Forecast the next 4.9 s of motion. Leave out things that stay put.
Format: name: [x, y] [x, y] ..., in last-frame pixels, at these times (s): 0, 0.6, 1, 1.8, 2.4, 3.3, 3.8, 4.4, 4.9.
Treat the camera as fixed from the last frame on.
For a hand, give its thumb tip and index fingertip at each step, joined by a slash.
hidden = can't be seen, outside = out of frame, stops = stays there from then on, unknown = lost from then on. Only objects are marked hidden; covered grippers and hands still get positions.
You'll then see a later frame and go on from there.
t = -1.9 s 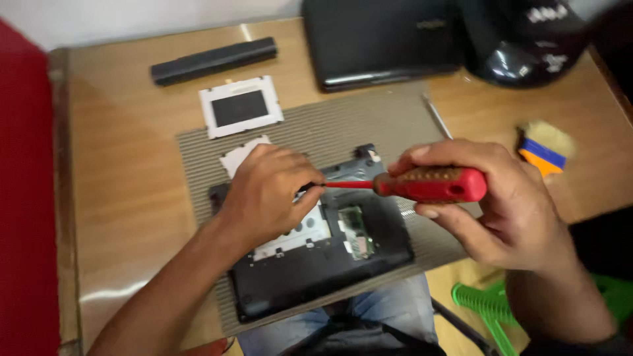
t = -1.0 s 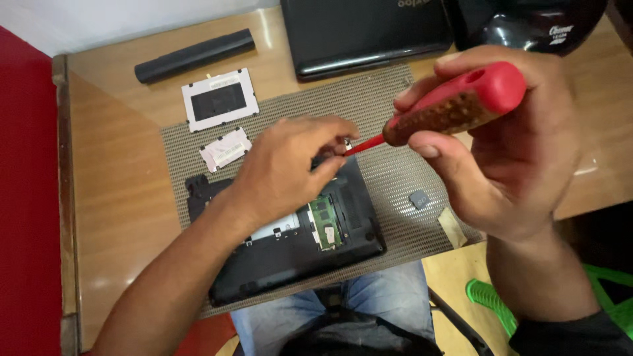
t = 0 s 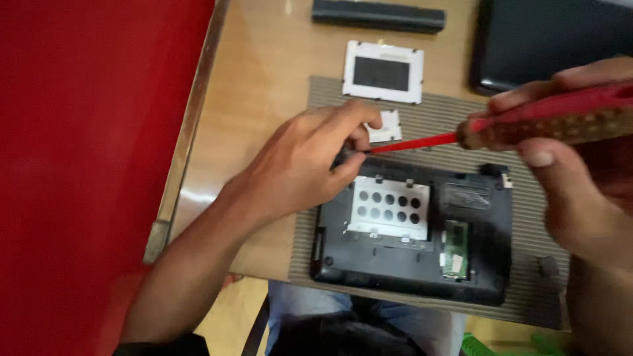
red-handled screwdriver: [500, 131] [477, 174] [473, 201] [496, 273] [486, 275] [399, 246] [400, 259] [409, 265] [402, 268]
small black screw: hidden [342, 218] [338, 242] hidden hidden [312, 275] [315, 277] [320, 277] [319, 280]
left hand: [354, 154]/[374, 131] [338, 224]/[338, 218] [326, 241]/[326, 242] [332, 271]/[356, 288] [363, 276]/[367, 264] [313, 272]/[305, 264] [314, 278]/[309, 272] [318, 277]/[307, 273] [320, 277]/[304, 275]
right hand: [539, 143]/[563, 84] [541, 180]/[538, 113] [531, 213]/[526, 151] [558, 304]/[573, 239] [505, 311]/[523, 230] [421, 259]/[392, 230] [416, 270]/[411, 214] [427, 277]/[423, 227] [421, 289]/[425, 229]

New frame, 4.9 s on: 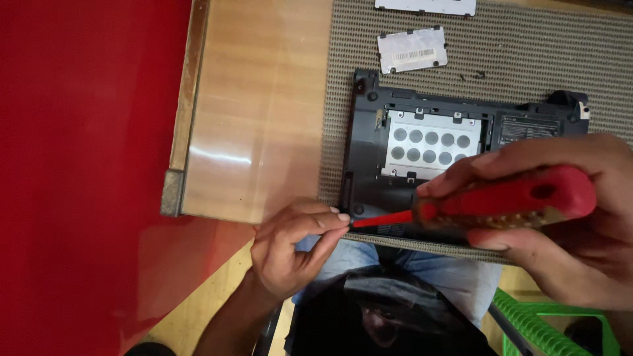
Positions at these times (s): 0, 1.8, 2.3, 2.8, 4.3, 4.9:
red-handled screwdriver: [457, 209] hidden hidden [406, 224] hidden hidden
left hand: [348, 223]/[332, 221] [348, 235]/[334, 206] [359, 229]/[324, 203] [344, 235]/[323, 212] [331, 238]/[338, 216] [322, 244]/[336, 218]

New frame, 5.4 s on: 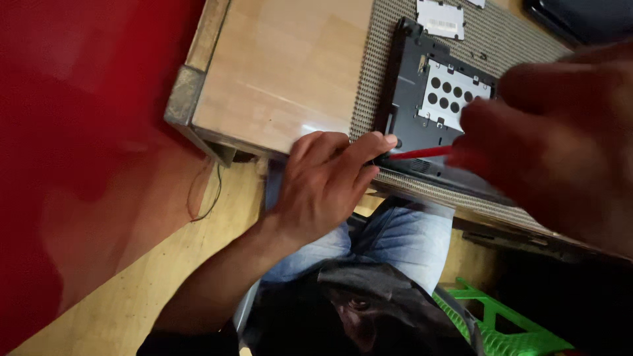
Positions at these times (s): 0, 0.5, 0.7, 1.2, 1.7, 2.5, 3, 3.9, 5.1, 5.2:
red-handled screwdriver: hidden [467, 158] [468, 155] [464, 156] [471, 157] [473, 153] [478, 158] [474, 146] [471, 145] [473, 154]

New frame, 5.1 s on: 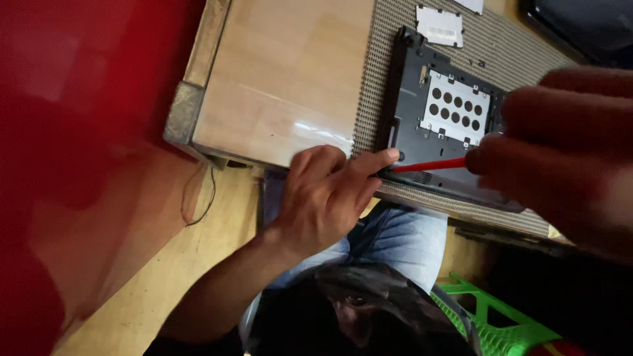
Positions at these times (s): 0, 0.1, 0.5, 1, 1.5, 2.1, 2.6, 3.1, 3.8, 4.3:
red-handled screwdriver: [477, 161] [476, 166] [451, 168] [465, 164] [471, 166] [465, 157] [469, 164] [473, 158] [453, 170] [466, 169]
left hand: [378, 178]/[394, 153] [370, 178]/[394, 155] [458, 172]/[464, 171] [472, 183]/[465, 167] [464, 186]/[455, 172] [449, 177]/[450, 165] [462, 194]/[466, 166] [433, 183]/[451, 152] [475, 203]/[462, 163] [469, 191]/[458, 169]
right hand: [460, 173]/[478, 158] [462, 176]/[510, 175] [449, 147]/[504, 124] [476, 156]/[523, 154] [472, 203]/[498, 119] [496, 140]/[462, 152] [492, 151]/[491, 143] [473, 171]/[479, 151] [444, 148]/[502, 117] [480, 183]/[487, 164]

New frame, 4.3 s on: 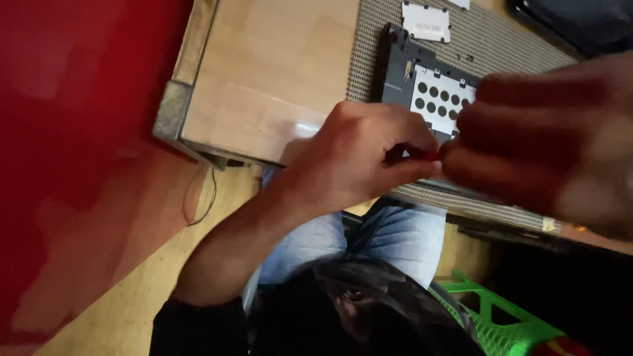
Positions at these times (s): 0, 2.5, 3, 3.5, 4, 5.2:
red-handled screwdriver: [443, 153] hidden hidden [426, 149] [452, 153] [579, 55]
left hand: [444, 173]/[435, 154] [368, 169]/[382, 141] [368, 170]/[384, 140] [366, 167]/[384, 141] [372, 166]/[384, 142] [389, 166]/[389, 140]

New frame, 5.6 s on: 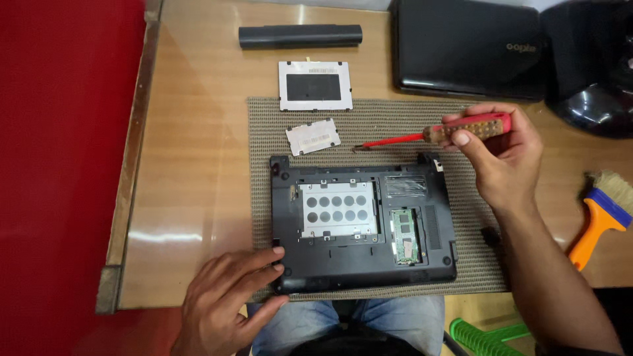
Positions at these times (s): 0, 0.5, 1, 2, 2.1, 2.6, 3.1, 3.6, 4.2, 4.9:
red-handled screwdriver: [435, 134] [443, 136] [459, 179] [440, 251] [438, 253] [435, 255] [441, 262] [449, 270] [406, 298] [347, 323]
small black screw: [354, 150] [357, 152] [354, 208] [345, 286] [345, 287] [342, 287] [344, 290] [343, 288] hidden hidden
left hand: [291, 294]/[279, 272] [290, 293]/[280, 271] [285, 295]/[275, 273] [331, 286]/[321, 272] [328, 284]/[321, 273] [327, 284]/[322, 273] [325, 285]/[321, 272] [326, 288]/[319, 274] [329, 292]/[321, 274] outside/[333, 266]
right hand: [454, 131]/[472, 112] [462, 132]/[478, 115] [495, 176]/[506, 148] [470, 249]/[472, 219] [470, 249]/[472, 221] [467, 252]/[471, 223] [472, 268]/[480, 235] [478, 282]/[489, 246] [443, 332]/[423, 316] [334, 345]/[387, 300]

